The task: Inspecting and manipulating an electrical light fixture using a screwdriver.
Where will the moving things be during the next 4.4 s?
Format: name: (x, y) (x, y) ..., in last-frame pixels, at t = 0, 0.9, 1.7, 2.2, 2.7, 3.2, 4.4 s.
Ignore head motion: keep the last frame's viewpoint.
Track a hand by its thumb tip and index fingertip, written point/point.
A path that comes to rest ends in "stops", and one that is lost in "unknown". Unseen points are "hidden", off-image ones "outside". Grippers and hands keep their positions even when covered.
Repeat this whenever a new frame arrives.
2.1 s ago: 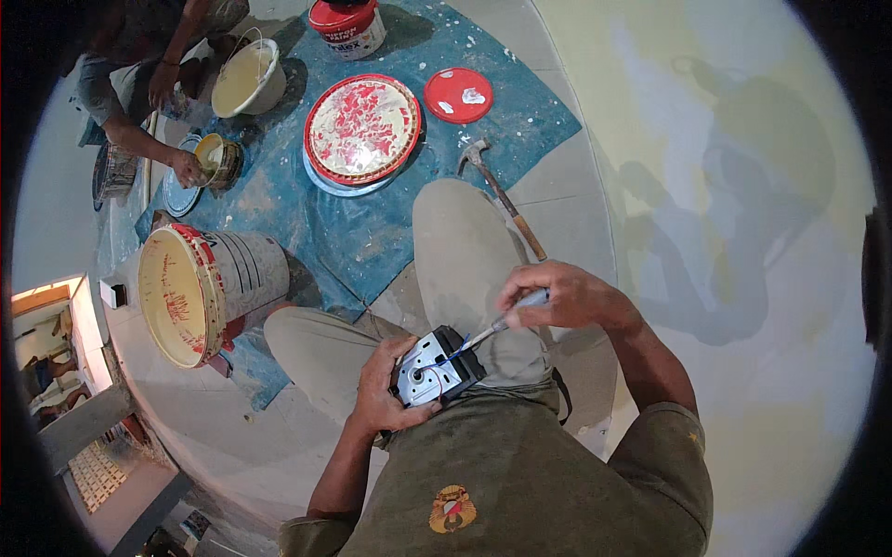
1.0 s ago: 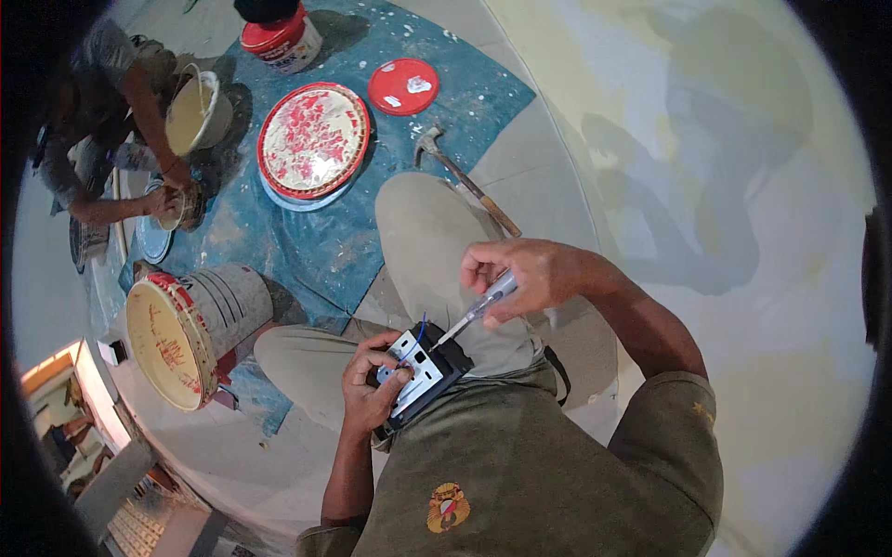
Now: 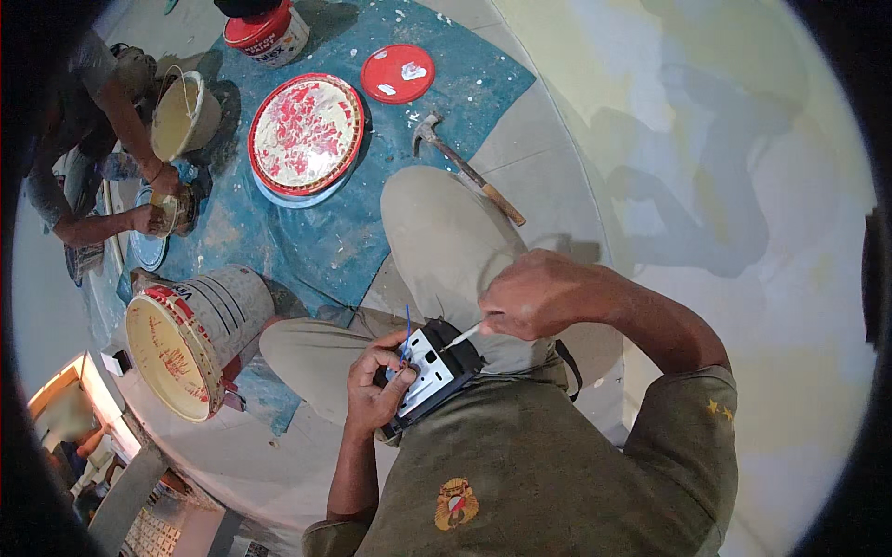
black cylindrical light fixture: (440, 370) (441, 369) (442, 360) (425, 373) (410, 378) (486, 146) (470, 79)
metal mounting plate: (421, 372) (429, 366) (428, 363) (382, 372) (293, 407) (298, 382) (352, 331)
screwdriver: (474, 330) (445, 344) (495, 306) (512, 291) (453, 380) (581, 170) (509, 122)
left hand: (414, 372)/(399, 370) (418, 374)/(401, 369) (443, 397)/(397, 349) (392, 378)/(363, 352) (266, 389)/(300, 368) (285, 362)/(307, 349) (331, 320)/(360, 300)
right hand: (505, 332)/(495, 307) (454, 355)/(451, 343) (478, 324)/(480, 326) (488, 314)/(480, 318) (465, 377)/(445, 362) (550, 134)/(538, 149) (505, 91)/(506, 100)

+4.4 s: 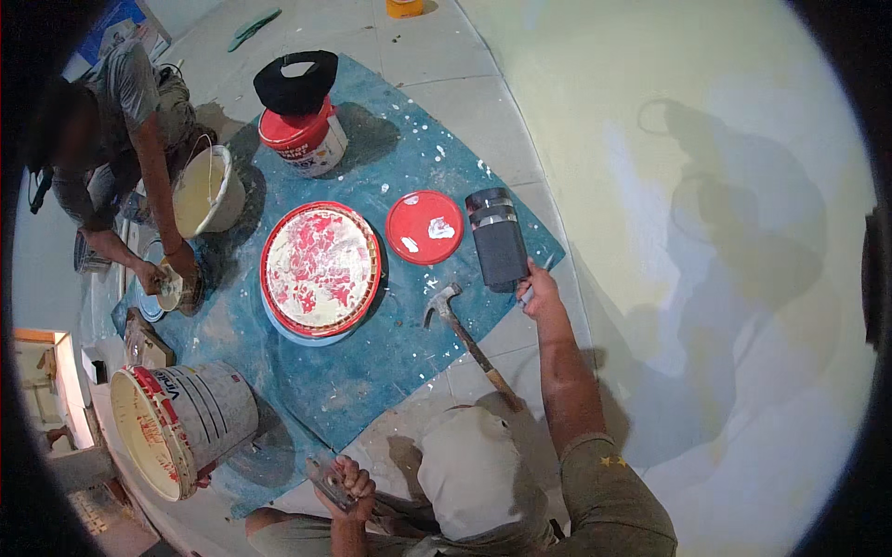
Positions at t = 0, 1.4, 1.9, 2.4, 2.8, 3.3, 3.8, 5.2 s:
metal mounting plate: (329, 483) (394, 433) (382, 435) (391, 432) (396, 428) (398, 418) (404, 417) (417, 431)
screwdriver: (528, 294) (466, 339) (407, 416) (408, 407) (416, 398) (427, 396) stops
left hand: (310, 465)/(342, 459) (378, 422)/(399, 394) (395, 434)/(390, 409) (407, 428)/(404, 406) (410, 423)/(410, 407) (408, 415)/(403, 396) (414, 413)/(409, 395) (380, 404)/(428, 413)
right hand: (531, 258)/(529, 269) (461, 346)/(462, 347) (401, 431)/(405, 418) (402, 422)/(405, 417) (412, 414)/(411, 409) (414, 407)/(417, 403) (415, 405)/(419, 403) (425, 407)/(428, 407)

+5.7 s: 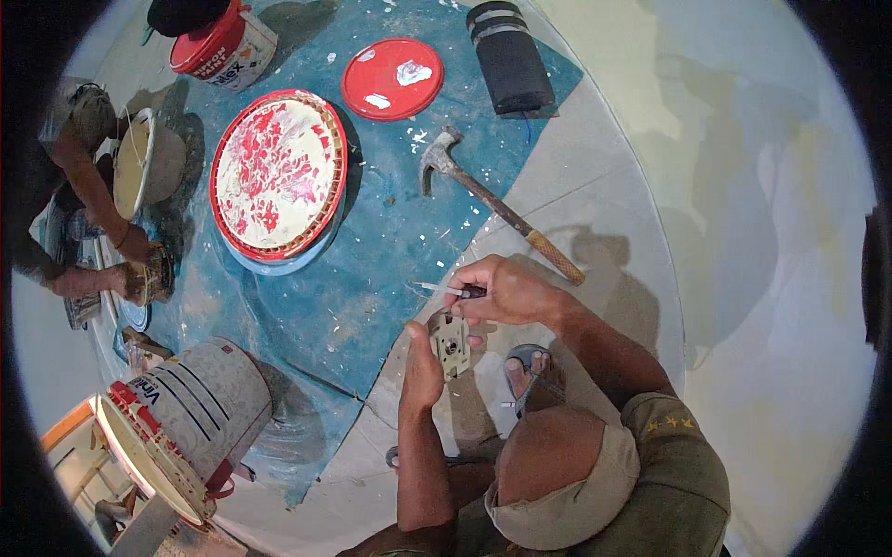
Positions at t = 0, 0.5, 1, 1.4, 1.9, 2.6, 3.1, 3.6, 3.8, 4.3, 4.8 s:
left hand: (397, 322)/(455, 309) (420, 322)/(460, 313) (414, 325)/(462, 315) (404, 323)/(462, 314) (391, 319)/(464, 313) (395, 313)/(466, 313) (426, 319)/(465, 320) (478, 336)/(471, 321) stops

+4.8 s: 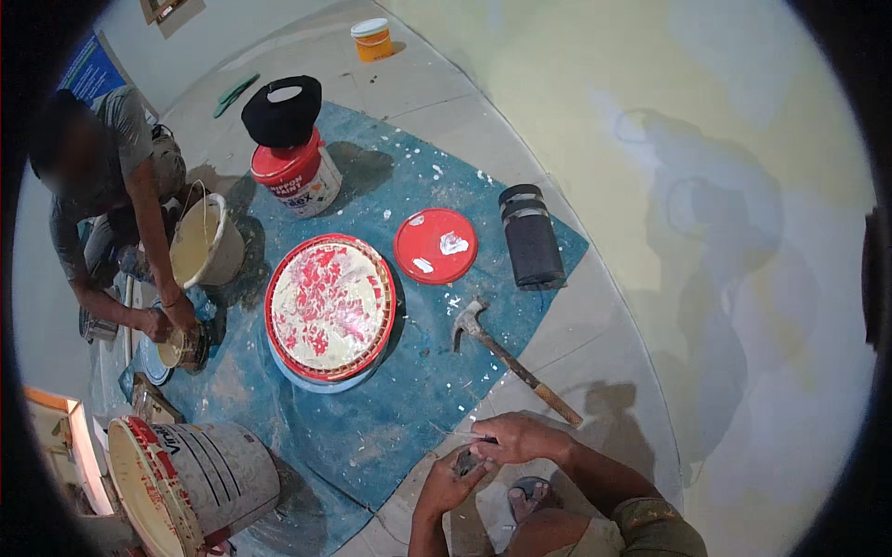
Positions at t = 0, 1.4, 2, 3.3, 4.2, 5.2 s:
metal mounting plate: (466, 461) (473, 465) (447, 461) (361, 481) (370, 486) (389, 481)
screwdriver: (475, 437) (485, 440) (481, 428) (441, 473) (453, 460) (455, 452)
left hand: (489, 467)/(481, 450) (492, 469)/(483, 449) (464, 465)/(460, 449) (317, 494)/(321, 451) (329, 503)/(326, 454) (352, 507)/(339, 453)
right hand: (477, 450)/(483, 443) (481, 451)/(490, 444) (473, 438)/(480, 433) (411, 488)/(407, 479) (424, 484)/(421, 474) (436, 465)/(437, 474)

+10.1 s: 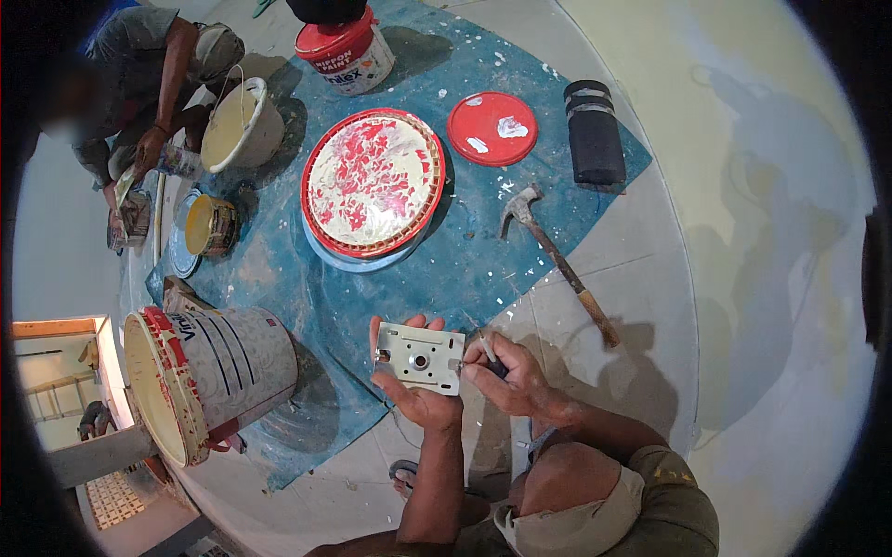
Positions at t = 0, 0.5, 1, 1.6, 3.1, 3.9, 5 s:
black cylindrical light fixture: (594, 134) (594, 134) (594, 134) (594, 134) (586, 129) (600, 114) (612, 116)
metal mounting plate: (420, 359) (419, 360) (421, 360) (425, 358) (439, 308) (450, 304) (428, 295)
screwdriver: (491, 352) (485, 356) (488, 358) (491, 358) (633, 154) (647, 142) (561, 256)
left hand: (366, 383)/(375, 322) (365, 382)/(374, 322) (367, 384)/(378, 323) (370, 378)/(381, 320) (438, 310)/(424, 296) (444, 308)/(436, 297) (411, 303)/(411, 293)
right hand: (470, 371)/(473, 363) (467, 374)/(472, 362) (469, 376)/(475, 366) (471, 374)/(475, 363) (596, 160)/(622, 155) (606, 138)/(633, 134) (562, 281)/(573, 260)

